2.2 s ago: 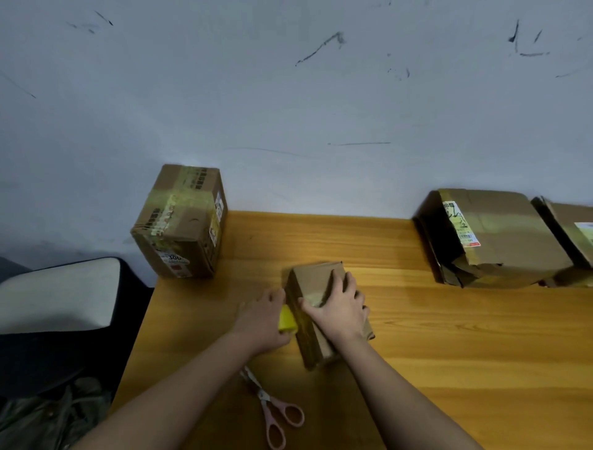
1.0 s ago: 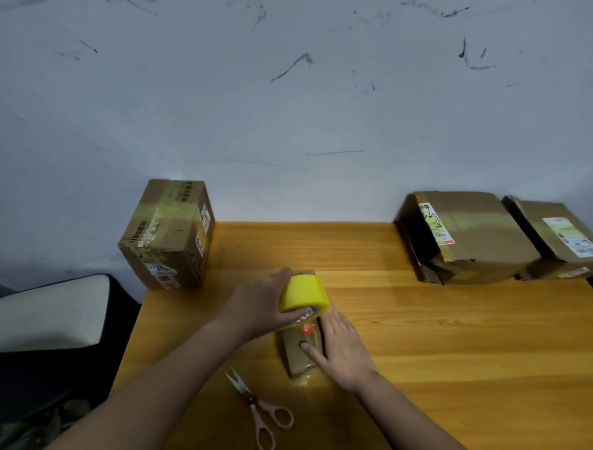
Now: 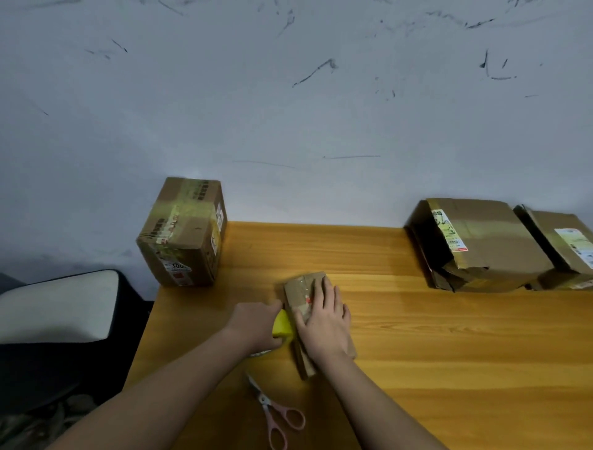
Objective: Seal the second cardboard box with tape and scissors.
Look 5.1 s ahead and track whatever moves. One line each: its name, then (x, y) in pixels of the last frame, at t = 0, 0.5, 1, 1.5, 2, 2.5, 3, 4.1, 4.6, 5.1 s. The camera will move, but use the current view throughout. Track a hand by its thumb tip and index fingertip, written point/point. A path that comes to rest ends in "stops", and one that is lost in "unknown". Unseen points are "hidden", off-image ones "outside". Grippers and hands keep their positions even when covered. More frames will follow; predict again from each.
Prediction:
small taped cardboard box: (315, 323) (313, 322) (317, 329) (329, 339) (326, 337) (324, 330) stops
yellow tape roll: (272, 328) (266, 331) (279, 322) (338, 308) (333, 312) (275, 330) (280, 327) (270, 332) (261, 327) (228, 333)
left hand: (286, 331)/(280, 299) (274, 335)/(272, 304) (296, 325)/(289, 282) (349, 313)/(337, 278) (346, 318)/(334, 284) (293, 333)/(286, 299) (290, 333)/(285, 302) (280, 336)/(278, 303) (277, 333)/(280, 306) (261, 341)/(274, 297)
right hand: (294, 304)/(315, 281) (284, 311)/(313, 277) (313, 300)/(329, 279) (344, 339)/(344, 309) (326, 349)/(341, 311) (327, 343)/(339, 306) (303, 309)/(334, 298) (299, 318)/(336, 292) (296, 319)/(336, 291) (295, 314)/(337, 289)

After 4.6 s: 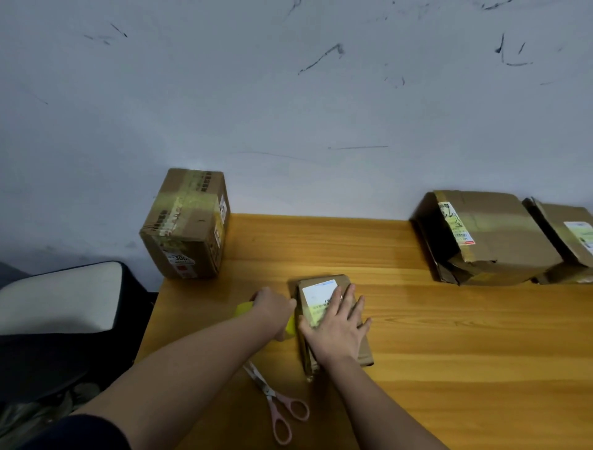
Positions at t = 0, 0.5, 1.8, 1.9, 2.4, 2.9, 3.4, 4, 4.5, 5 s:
small taped cardboard box: (332, 323) (332, 323) (345, 323) (344, 323) (339, 317) (340, 316) (348, 301) (336, 282) stops
yellow tape roll: (266, 320) (233, 325) (337, 304) (337, 307) (306, 325) (302, 332) (294, 345) (336, 361) (335, 355) (334, 356)
left hand: (282, 326)/(285, 300) (266, 334)/(278, 290) (354, 312)/(340, 270) (351, 313)/(339, 271) (324, 326)/(318, 298) (319, 329)/(306, 304) (321, 340)/(297, 319) (338, 349)/(322, 338) (335, 348)/(320, 326) (316, 338)/(309, 329)
right hand: (301, 312)/(342, 284) (300, 307)/(342, 282) (334, 335)/(357, 298) (328, 343)/(357, 301) (330, 346)/(348, 306) (335, 349)/(349, 306) (332, 308)/(345, 284) (334, 297)/(329, 271) (334, 295)/(335, 265) (344, 300)/(340, 288)

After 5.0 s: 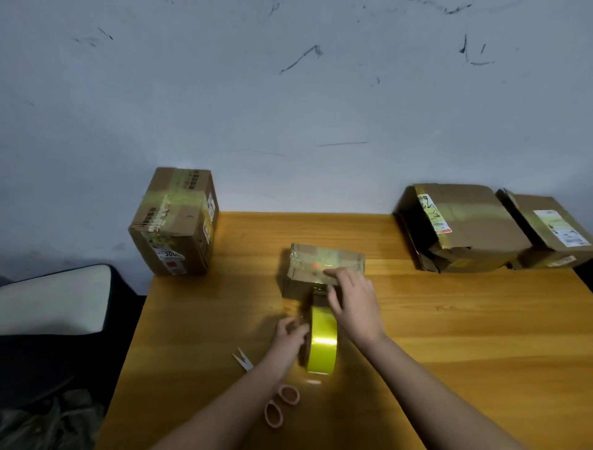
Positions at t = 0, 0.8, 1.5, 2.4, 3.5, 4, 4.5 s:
yellow tape roll: (322, 340) (318, 343) (324, 338) (321, 343) (316, 354) (275, 360) (246, 383)
pink-handled scissors: (262, 381) (255, 383) (392, 313) (356, 303) (360, 307) (350, 314) (346, 323)
left hand: (304, 325)/(298, 317) (217, 361)/(216, 359) (329, 300)/(304, 321) (319, 314)/(304, 321) (309, 324)/(311, 335) (295, 366)/(275, 343) (264, 409)/(257, 382)
right hand: (328, 285)/(325, 275) (263, 391)/(276, 389) (397, 324)/(388, 314) (361, 309)/(354, 310) (365, 315)/(374, 313) (356, 330)/(354, 319) (358, 338)/(356, 315)

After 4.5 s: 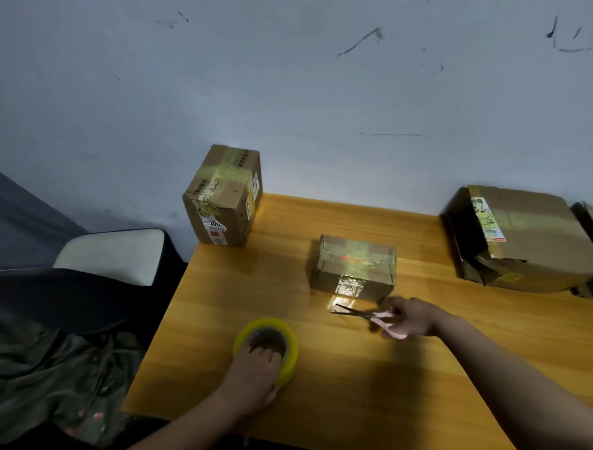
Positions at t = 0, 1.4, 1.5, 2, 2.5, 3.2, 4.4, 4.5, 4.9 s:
small taped cardboard box: (354, 267) (354, 260) (355, 260) (349, 273) (342, 280) stops
pink-handled scissors: (371, 316) (343, 344) stops
left hand: (278, 377)/(276, 353) (342, 292)/(346, 247) (335, 293)/(345, 247) (332, 307)/(339, 262) (329, 318)/(335, 268) (336, 300)/(338, 262) (340, 258)/(320, 240) (335, 255)/(320, 244) (321, 262)/(302, 262)
right hand: (381, 333)/(382, 310) (354, 279)/(358, 254) (356, 280)/(357, 254) (340, 303)/(349, 269) (348, 315)/(342, 273) (329, 301)/(338, 281) (360, 258)/(366, 254) stops

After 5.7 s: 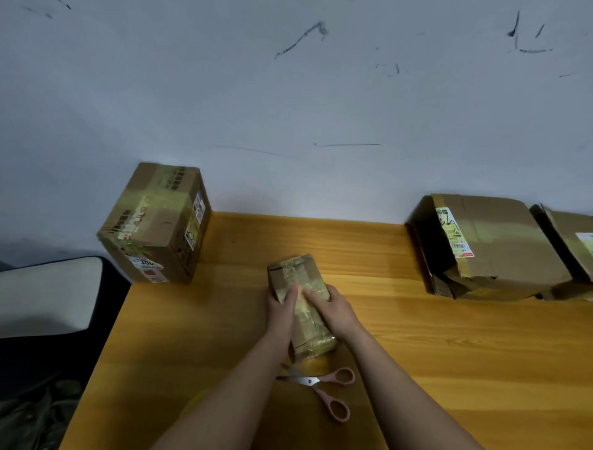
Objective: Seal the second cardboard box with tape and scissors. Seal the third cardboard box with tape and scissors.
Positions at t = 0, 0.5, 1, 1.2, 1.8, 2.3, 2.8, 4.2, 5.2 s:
small taped cardboard box: (302, 306) (304, 306) (302, 304) (295, 298) (224, 235) (224, 224) stops
large open cardboard box with a label on its flap: (487, 247) (487, 247) (487, 247) (487, 247) (487, 247) (487, 247) (487, 247) (429, 246) (399, 247)
left hand: (298, 284)/(287, 286) (298, 282)/(288, 285) (303, 331)/(277, 326) (291, 318)/(271, 315) (164, 236)/(159, 203) (173, 234)/(161, 206) (172, 224)/(162, 205) (495, 251)/(448, 283) (480, 266)/(444, 281)
right hand: (301, 285)/(314, 285) (307, 322)/(318, 292) (308, 327)/(322, 313) (295, 317)/(305, 312) (220, 242)/(231, 249) (213, 230)/(238, 235) (232, 235)/(252, 239) (545, 241)/(555, 240) (526, 248)/(519, 249)

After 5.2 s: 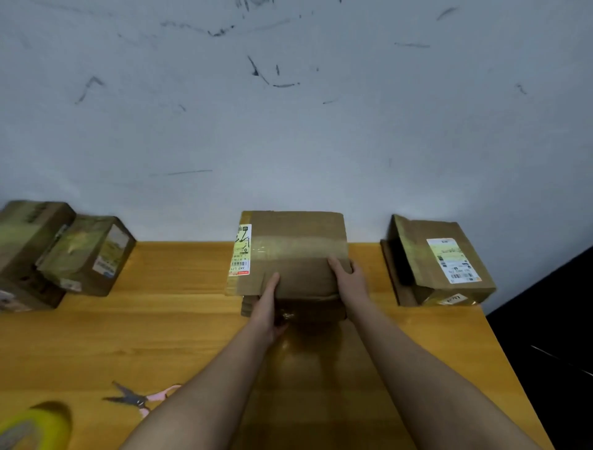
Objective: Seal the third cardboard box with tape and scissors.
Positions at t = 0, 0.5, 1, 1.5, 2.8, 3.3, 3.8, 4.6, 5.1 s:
pink-handled scissors: (145, 401) (145, 401) (145, 401) (133, 413) outside stops
large open cardboard box with a label on its flap: (292, 264) (221, 279) (176, 309) (163, 318) (159, 313) (202, 327) (180, 330) (182, 326) (187, 329)
left hand: (282, 275)/(272, 293) (143, 303)/(147, 318) (64, 340)/(82, 358) (53, 348)/(69, 362) (44, 377)/(14, 349) outside/(67, 403) (42, 449)/(54, 388) (60, 371)/(63, 362) (39, 399)/(32, 398)
right hand: (332, 255)/(347, 257) (199, 283)/(233, 284) (124, 313)/(173, 312) (152, 413)/(186, 380) (114, 352)/(164, 352) (151, 369)/(137, 375) (112, 338)/(129, 320) (81, 387)/(93, 360) (101, 369)/(122, 353)

